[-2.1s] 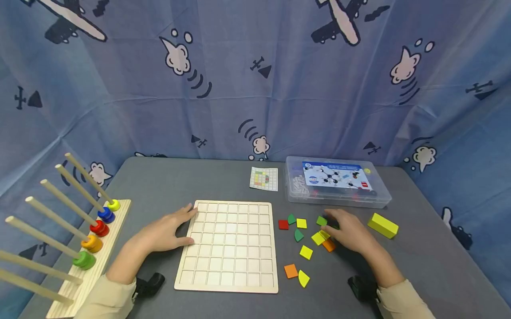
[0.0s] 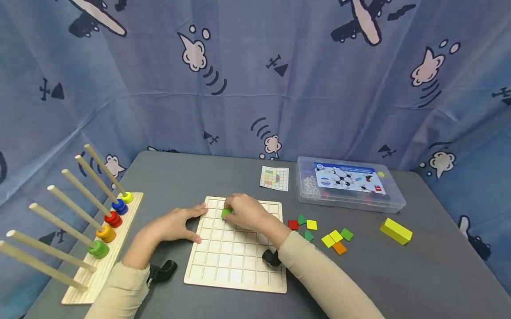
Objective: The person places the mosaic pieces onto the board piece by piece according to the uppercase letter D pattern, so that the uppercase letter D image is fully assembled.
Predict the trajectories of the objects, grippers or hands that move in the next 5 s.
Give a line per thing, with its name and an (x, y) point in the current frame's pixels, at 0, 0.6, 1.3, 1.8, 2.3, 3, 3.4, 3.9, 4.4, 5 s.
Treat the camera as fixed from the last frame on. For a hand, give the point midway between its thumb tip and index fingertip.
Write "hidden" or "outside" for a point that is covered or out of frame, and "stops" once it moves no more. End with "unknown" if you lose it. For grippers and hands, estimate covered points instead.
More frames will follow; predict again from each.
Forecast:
light green square tile: (347, 235) (347, 235) (347, 235) (347, 235) (347, 235) (345, 231) (338, 230) (303, 225) (250, 217) (232, 213)
right hand: (233, 214) (229, 216) (251, 213) (314, 222) (350, 231) (353, 233) (346, 231) (312, 227) (259, 217) (241, 214)

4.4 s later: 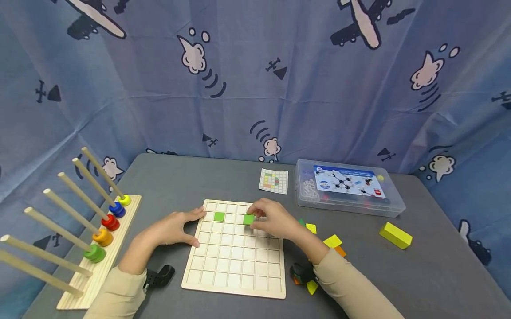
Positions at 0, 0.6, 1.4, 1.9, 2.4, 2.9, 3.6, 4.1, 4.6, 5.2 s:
light green square tile: (249, 220) (230, 216) stops
yellow square tile: (311, 228) (311, 228) (311, 228) (311, 228) (311, 228) (311, 228) (311, 226) (310, 223) (300, 225) (269, 219)
right hand: (258, 220) (240, 217) (238, 218) (244, 215) (281, 217) (320, 222) (320, 227) (319, 224) (309, 225) (277, 221)

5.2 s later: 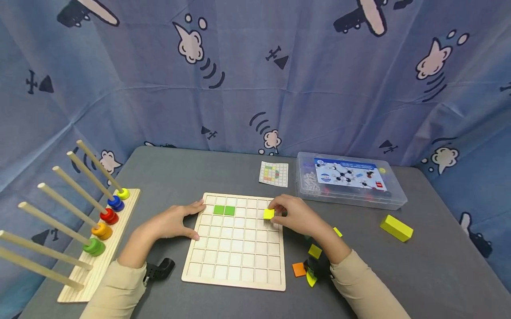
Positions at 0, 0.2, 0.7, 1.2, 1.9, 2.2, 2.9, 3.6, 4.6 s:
yellow square tile: (269, 214) (257, 212) (241, 210) stops
right hand: (278, 215) (266, 213) (251, 211) (250, 213) (271, 208) (295, 209) (307, 217) (309, 216) (306, 211)

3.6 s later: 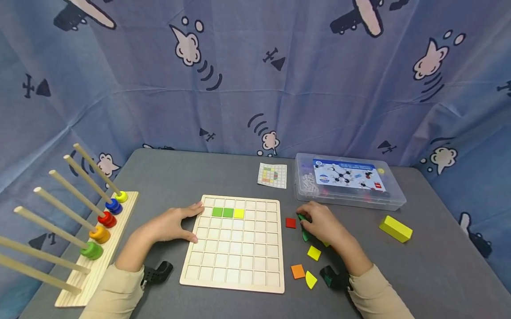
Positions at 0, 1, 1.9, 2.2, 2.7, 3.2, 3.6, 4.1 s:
dark green quarter-circle tile: (301, 217) (297, 215) (253, 221) (248, 224) stops
right hand: (308, 217) (305, 213) (262, 218) (257, 221) (258, 221) (280, 218) (299, 219) (301, 223)

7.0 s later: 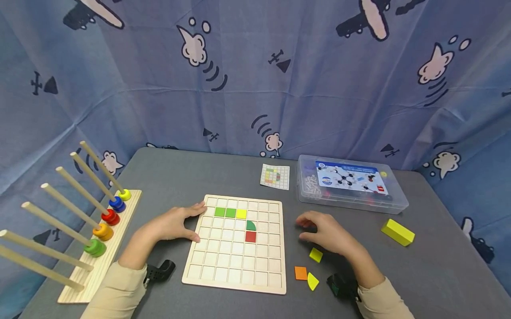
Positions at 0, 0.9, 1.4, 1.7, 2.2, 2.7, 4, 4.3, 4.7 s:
dark green quarter-circle tile: hidden (308, 235) (307, 234) (308, 234) (304, 234) (289, 236) (249, 248) stops
right hand: (305, 229) (314, 236) (313, 236) (313, 236) (310, 231) (297, 235) (261, 247) (259, 247) (266, 245)

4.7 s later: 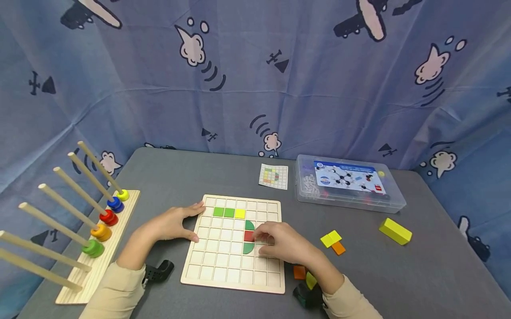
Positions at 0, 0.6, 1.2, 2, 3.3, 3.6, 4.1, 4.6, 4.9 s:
yellow quarter-circle tile: (311, 280) (311, 280) (310, 277) (311, 271) (257, 257) (242, 257) (235, 258) stops
right hand: (265, 244) (298, 260) (312, 278) (317, 272) (265, 256) (251, 259) (243, 259) stops

